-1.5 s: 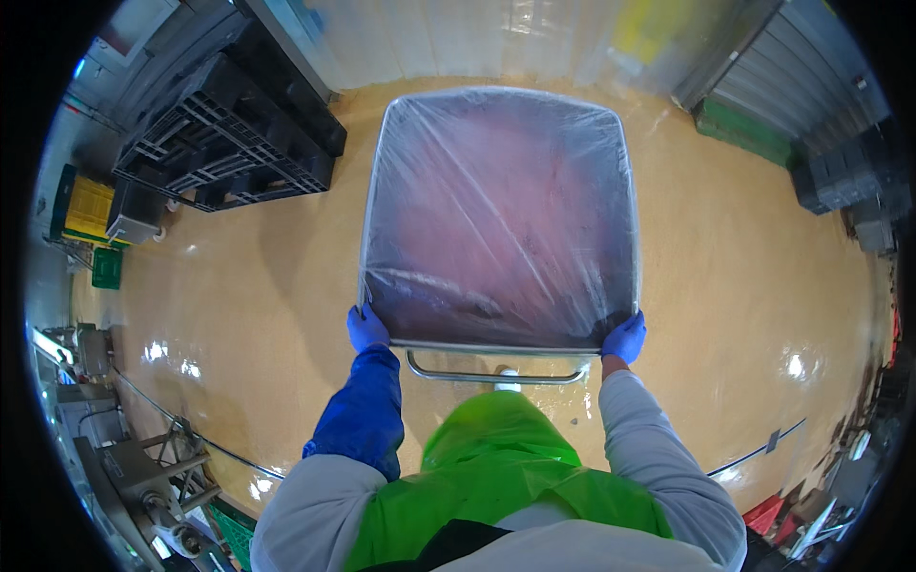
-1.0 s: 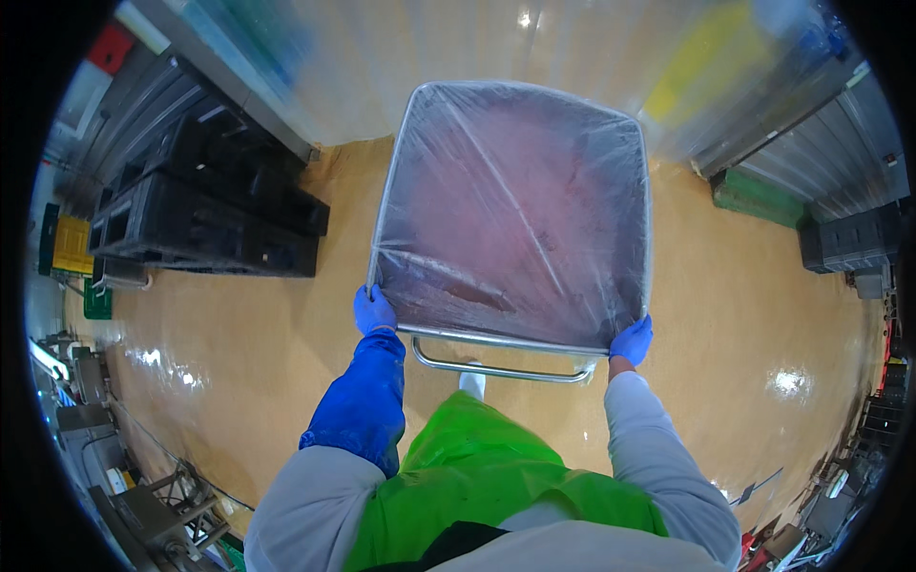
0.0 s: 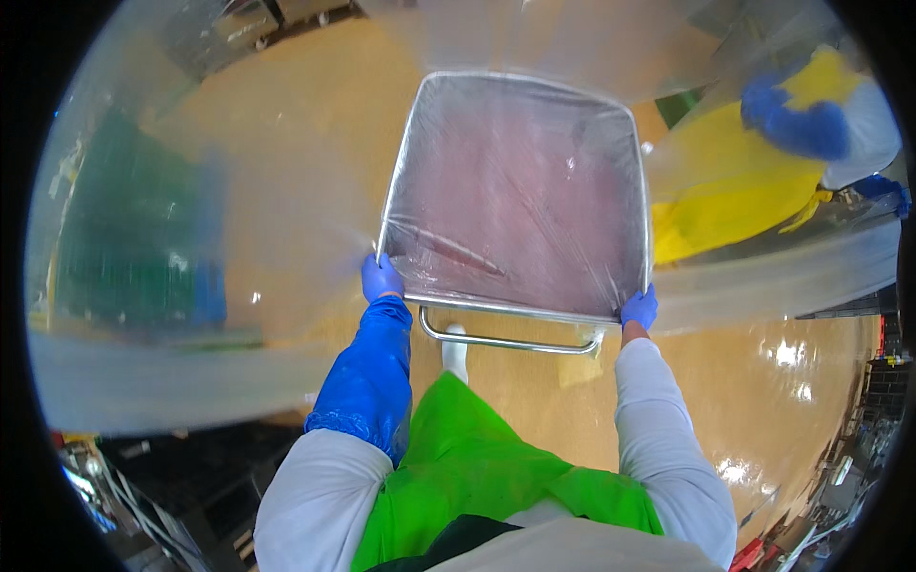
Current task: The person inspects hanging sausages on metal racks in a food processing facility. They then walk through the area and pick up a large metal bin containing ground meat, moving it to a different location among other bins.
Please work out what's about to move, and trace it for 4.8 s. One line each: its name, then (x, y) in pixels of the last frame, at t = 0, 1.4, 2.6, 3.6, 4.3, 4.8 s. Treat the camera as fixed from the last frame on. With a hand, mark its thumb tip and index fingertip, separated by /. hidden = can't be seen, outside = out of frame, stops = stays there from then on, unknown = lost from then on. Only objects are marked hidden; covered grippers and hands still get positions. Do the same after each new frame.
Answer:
plastic-covered metal bin of ground meat: (517, 197) (556, 60) (628, 10) outside outside outside
left hand: (385, 255)/(377, 255) (503, 114)/(521, 95) (594, 22)/(600, 18) outside outside outside
right hand: (640, 291)/(650, 289) (660, 89)/(685, 85) (658, 55)/(660, 47) (661, 2)/outside unknown

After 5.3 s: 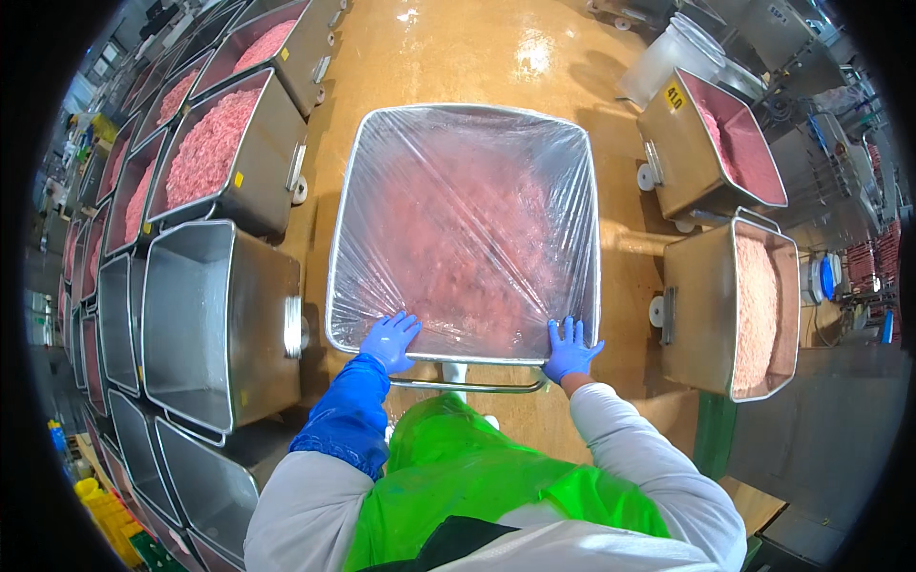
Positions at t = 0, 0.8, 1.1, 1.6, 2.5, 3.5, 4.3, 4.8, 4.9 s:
plastic-covered metal bin of ground meat: (467, 232) (490, 57) (498, 20) outside outside outside outside outside outside
left hand: (411, 356)/(419, 324) (437, 115)/(446, 97) (454, 57)/(461, 46) (475, 10)/(478, 4) outside outside outside outside outside
right hand: (551, 359)/(556, 322) (550, 127)/(552, 109) (552, 65)/(552, 55) (551, 18)/(551, 13) unknown

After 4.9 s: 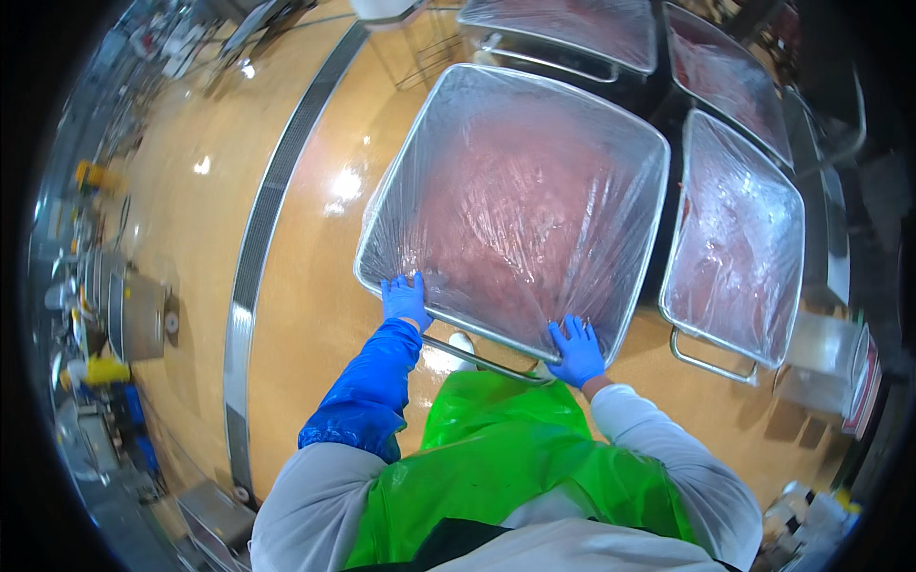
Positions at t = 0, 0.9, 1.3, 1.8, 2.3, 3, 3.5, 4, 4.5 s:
plastic-covered metal bin of ground meat: (515, 214) (536, 195) (539, 188) (558, 129) (558, 129) (558, 129) (558, 129) hidden hidden
left hand: (428, 314)/(416, 273) (346, 237)/(348, 217) (249, 264)/(248, 265) (255, 180)/(260, 177) (224, 207)/(227, 206) (234, 63)/(234, 66) (250, 56)/(250, 62) (252, 35)/(253, 38) outside
right hand: (551, 363)/(556, 324) (569, 348)/(587, 307) (490, 264)/(525, 244) (459, 175)/(491, 164) (395, 22)/(413, 12) outside outside outside outside

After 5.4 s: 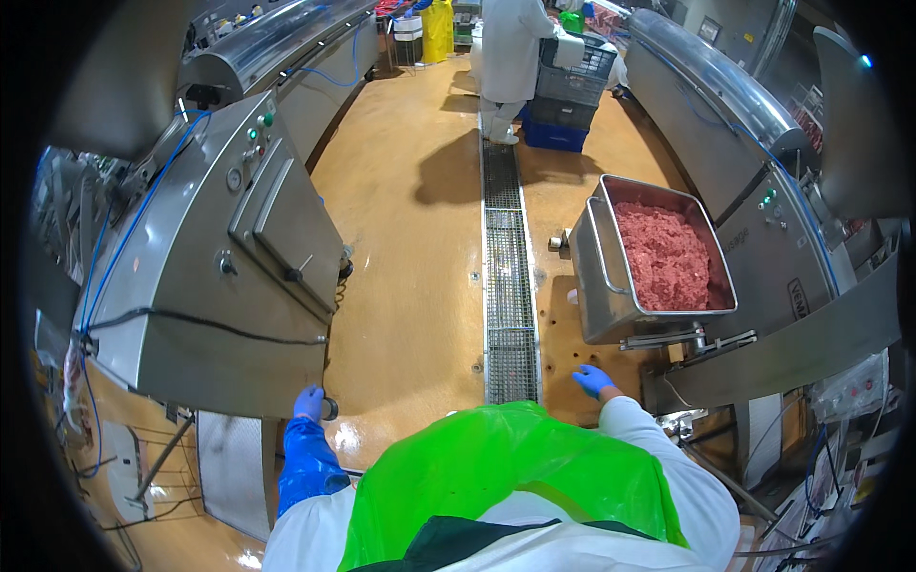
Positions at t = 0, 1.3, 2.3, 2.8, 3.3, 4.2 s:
left hand: (321, 392)/(316, 387) (351, 268)/(350, 272) (429, 142)/(422, 145) (421, 159)/(416, 164) (442, 105)/(436, 109) (544, 97)/(542, 100)
right hand: (572, 376)/(580, 370) (541, 214)/(546, 214) (642, 215)/(652, 221) (605, 156)/(614, 155) (604, 165)/(613, 168) (661, 188)/(671, 195)

